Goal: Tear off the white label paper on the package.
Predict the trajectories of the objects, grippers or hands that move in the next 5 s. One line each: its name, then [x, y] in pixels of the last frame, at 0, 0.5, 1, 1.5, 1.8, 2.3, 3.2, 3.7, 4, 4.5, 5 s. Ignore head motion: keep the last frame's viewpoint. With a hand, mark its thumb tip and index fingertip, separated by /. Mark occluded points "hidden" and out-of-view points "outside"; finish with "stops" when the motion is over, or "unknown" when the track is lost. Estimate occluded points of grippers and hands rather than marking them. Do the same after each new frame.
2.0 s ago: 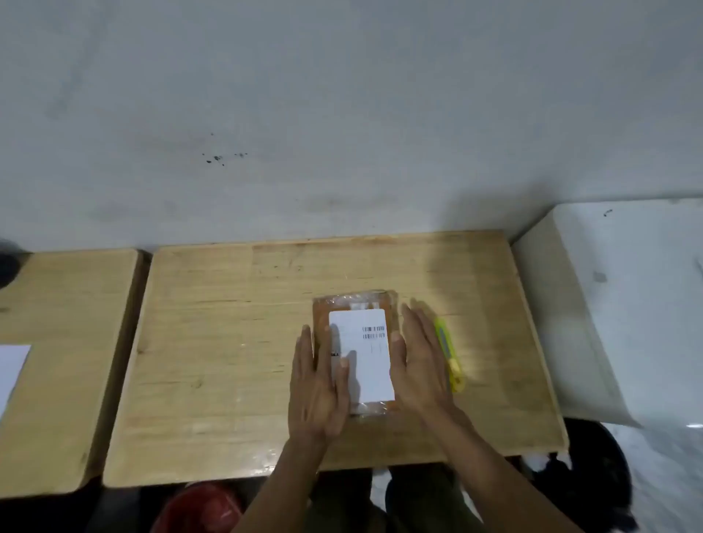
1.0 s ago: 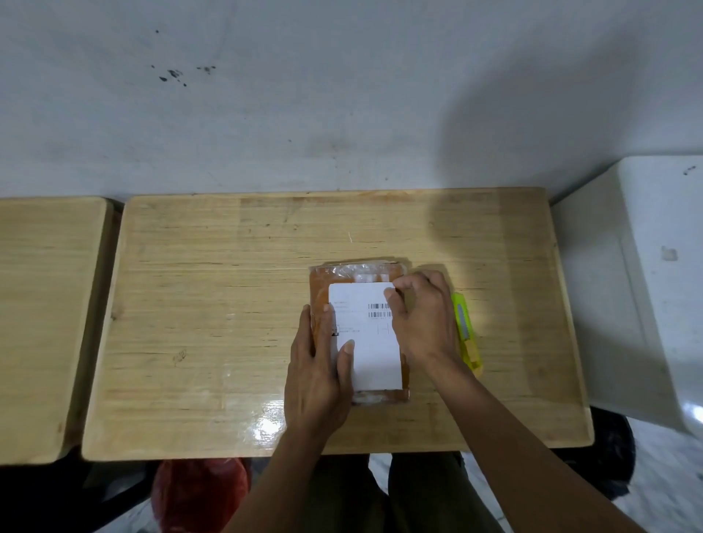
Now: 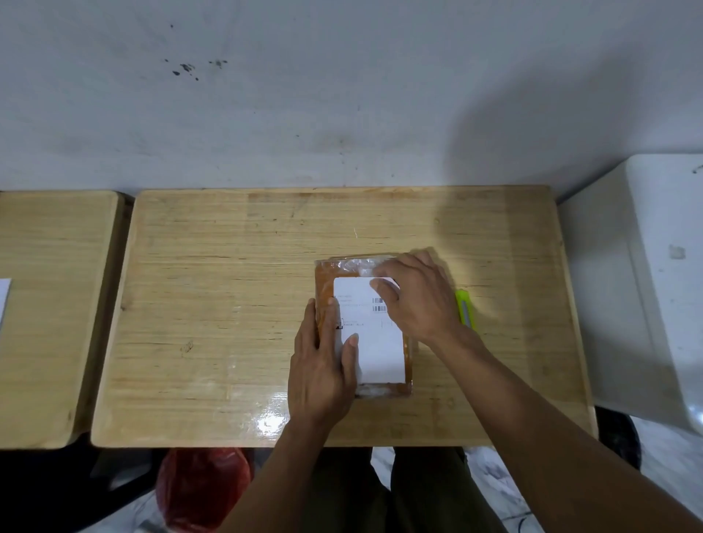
white paper label: [369, 329] [371, 333] [371, 335] [371, 334] [373, 331] [370, 333] [381, 333] [377, 327] [380, 323] [381, 328] [387, 326]
left hand: [351, 338]/[329, 297] [352, 339]/[329, 299] [352, 340]/[328, 301] [349, 342]/[326, 304] [352, 340]/[326, 303] [365, 351]/[325, 307] [393, 388]/[329, 312] stops
right hand: [377, 281]/[376, 276] [383, 283]/[373, 283] [370, 288]/[371, 290] [373, 291]/[377, 292] [381, 287]/[384, 291] [366, 291]/[372, 288] [386, 286]/[403, 287] [397, 278]/[418, 281] [402, 277]/[422, 284] [395, 281]/[408, 279] [401, 279]/[423, 297]

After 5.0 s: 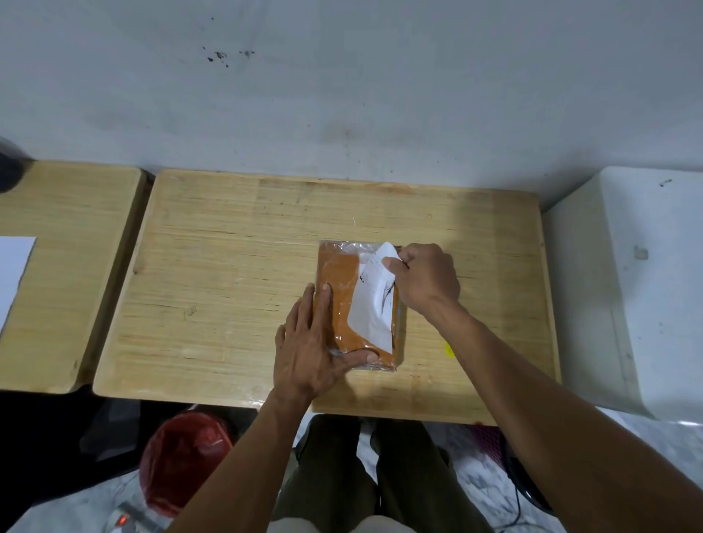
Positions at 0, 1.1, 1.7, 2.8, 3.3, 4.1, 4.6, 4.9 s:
white paper label: [375, 299] [408, 271] [416, 237] [402, 236] [383, 223] [414, 220] [362, 227] [398, 227]
left hand: [376, 353]/[322, 282] [394, 345]/[333, 277] [396, 346]/[336, 276] [383, 217]/[390, 227] [369, 187]/[350, 212] [420, 200]/[415, 216] [344, 177]/[351, 201] [399, 167]/[407, 190]
right hand: [390, 257]/[409, 275] [427, 246]/[436, 259] [452, 201]/[472, 222] [494, 191]/[515, 182] [471, 208]/[462, 197] [470, 184]/[458, 199] [598, 120]/[594, 128] [457, 153]/[462, 159]

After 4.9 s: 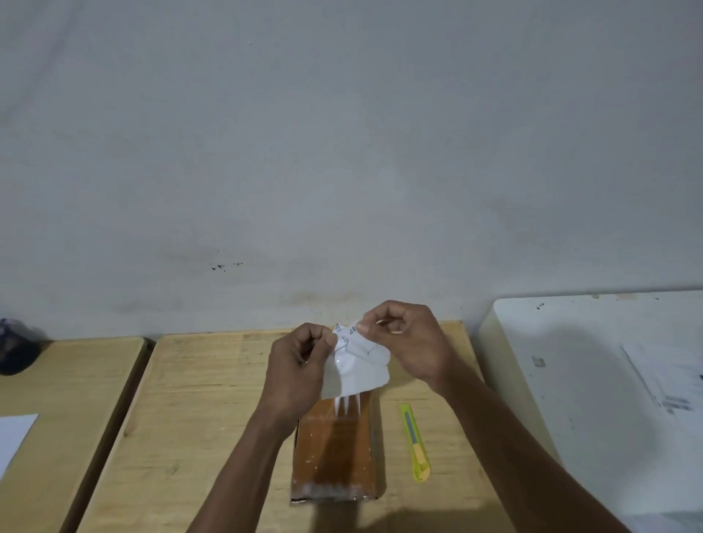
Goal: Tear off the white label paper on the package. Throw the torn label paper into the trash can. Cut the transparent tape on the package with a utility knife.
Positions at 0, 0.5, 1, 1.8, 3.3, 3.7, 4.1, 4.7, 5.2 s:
white paper label: [355, 363] [359, 366] [425, 353] [585, 532] outside outside hidden hidden hidden
white paper label scrap: hidden hidden [292, 349] [529, 445] hidden hidden hidden hidden hidden
left hand: [330, 335]/[337, 349] [340, 339]/[347, 351] [270, 327]/[275, 329] [521, 411]/[517, 420] outside outside outside outside outside/[307, 522]
right hand: [360, 326]/[364, 328] [360, 332]/[360, 336] [446, 324]/[439, 334] [672, 511]/[675, 524] outside outside outside outside [419, 490]/[420, 476]

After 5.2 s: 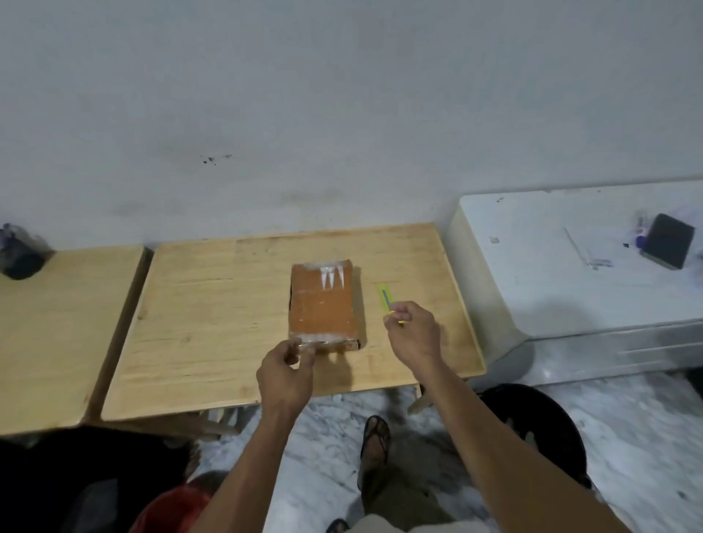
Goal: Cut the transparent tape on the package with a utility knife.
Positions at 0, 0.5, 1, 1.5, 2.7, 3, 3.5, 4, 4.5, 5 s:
yellow-green utility knife: [388, 302] [390, 302] [388, 306] [383, 278] [360, 255] [338, 252] [318, 253] [319, 255] [320, 256] [325, 255]
left hand: [310, 347]/[302, 345] [325, 305]/[299, 299] [328, 298]/[301, 288] [327, 300]/[303, 291] [351, 301]/[308, 289] stops
right hand: [390, 316]/[391, 309] [394, 305]/[394, 302] [389, 307]/[393, 305] [380, 277]/[382, 275] [363, 256]/[359, 260] [343, 250]/[337, 247] [322, 245]/[320, 247] [323, 248]/[320, 247] [323, 249]/[319, 246] [329, 250]/[329, 247]

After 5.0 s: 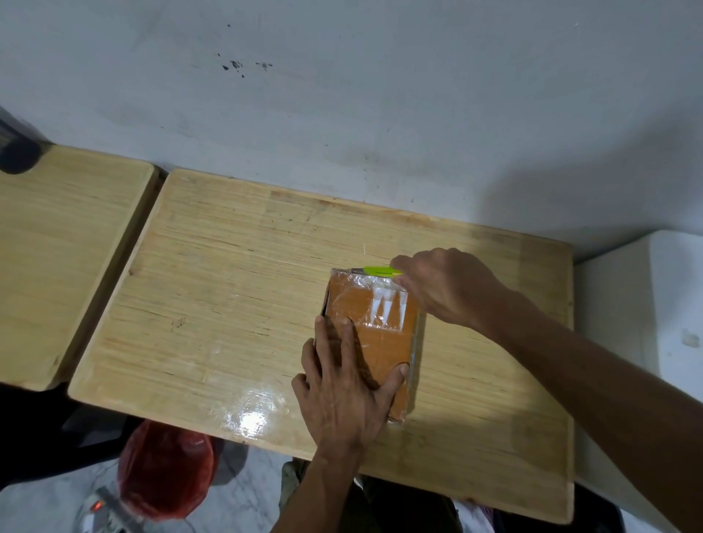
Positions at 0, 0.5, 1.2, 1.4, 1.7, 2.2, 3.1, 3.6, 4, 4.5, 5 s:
yellow-green utility knife: [389, 273] [422, 280] [439, 282] [458, 288] [477, 295] [433, 283] [439, 285] [454, 290] [499, 306] [441, 411] [446, 373]
left hand: [403, 366]/[343, 323] [405, 366]/[348, 324] [403, 366]/[345, 320] [404, 366]/[346, 322] [405, 366]/[348, 322] [406, 366]/[349, 320] [406, 367]/[349, 322] [405, 367]/[353, 324] [403, 365]/[351, 313] [404, 307]/[399, 260] [370, 341]/[360, 276]
right hand: [397, 279]/[398, 268] [429, 290]/[432, 279] [449, 292]/[450, 282] [468, 293]/[462, 278] [488, 301]/[483, 288] [439, 286]/[435, 277] [449, 292]/[450, 284] [463, 296]/[464, 295] [497, 318]/[497, 327] [426, 420]/[414, 427] [431, 380]/[421, 380]

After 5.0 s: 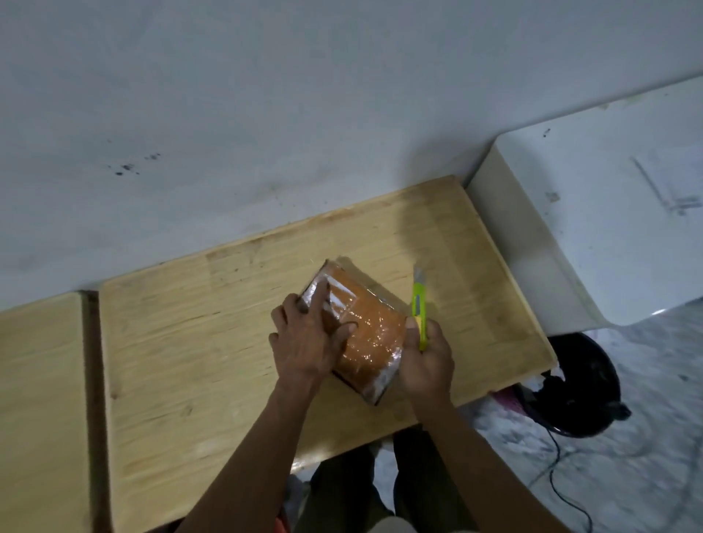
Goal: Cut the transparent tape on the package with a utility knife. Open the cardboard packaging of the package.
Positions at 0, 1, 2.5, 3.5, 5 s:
yellow-green utility knife: [420, 309] [449, 306] [420, 310] [475, 343] [453, 284]
left hand: [356, 321]/[320, 279] [374, 335]/[332, 300] [370, 333]/[332, 304] [371, 337]/[331, 304] [355, 343]/[320, 311]
right hand: [413, 320]/[407, 326] [451, 318]/[446, 321] [424, 336]/[428, 301] [474, 347]/[472, 372] [445, 305]/[444, 300]

